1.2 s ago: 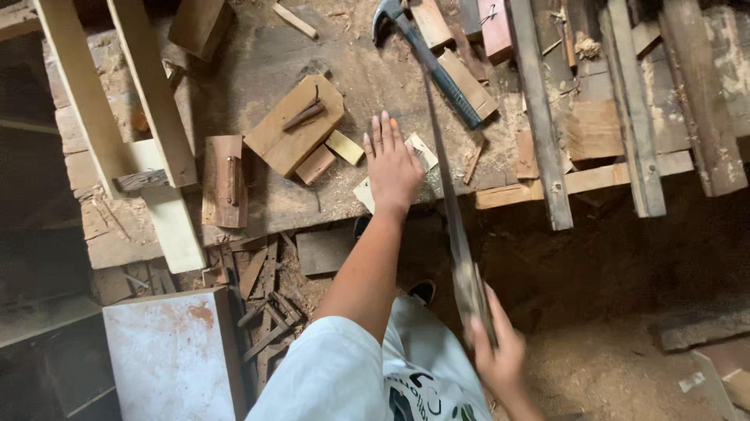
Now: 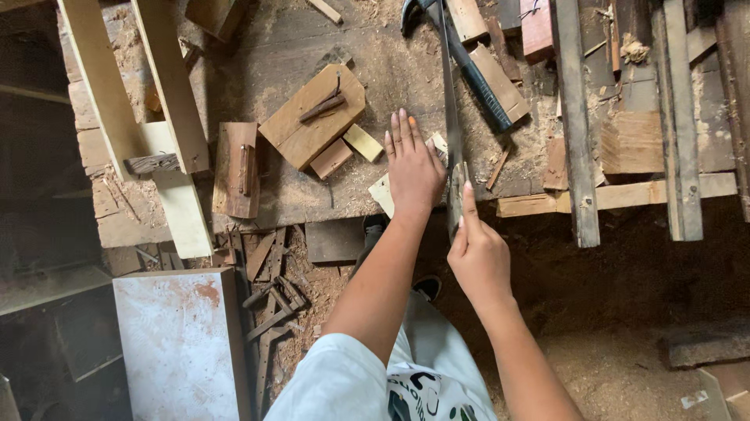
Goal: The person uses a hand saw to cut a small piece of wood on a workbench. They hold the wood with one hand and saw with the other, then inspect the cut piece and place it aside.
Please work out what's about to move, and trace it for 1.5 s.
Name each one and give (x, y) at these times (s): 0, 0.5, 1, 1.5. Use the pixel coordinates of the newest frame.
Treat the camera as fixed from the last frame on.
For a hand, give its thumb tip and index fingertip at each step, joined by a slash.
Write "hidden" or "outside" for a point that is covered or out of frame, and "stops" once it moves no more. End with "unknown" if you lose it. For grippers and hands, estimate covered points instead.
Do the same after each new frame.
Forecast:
hand saw with wooden handle: (452, 123) (466, 244) (480, 134) (455, 119)
right hand: (462, 221)/(469, 180) (485, 351)/(490, 307) (487, 245)/(503, 209) (462, 213)/(479, 177)

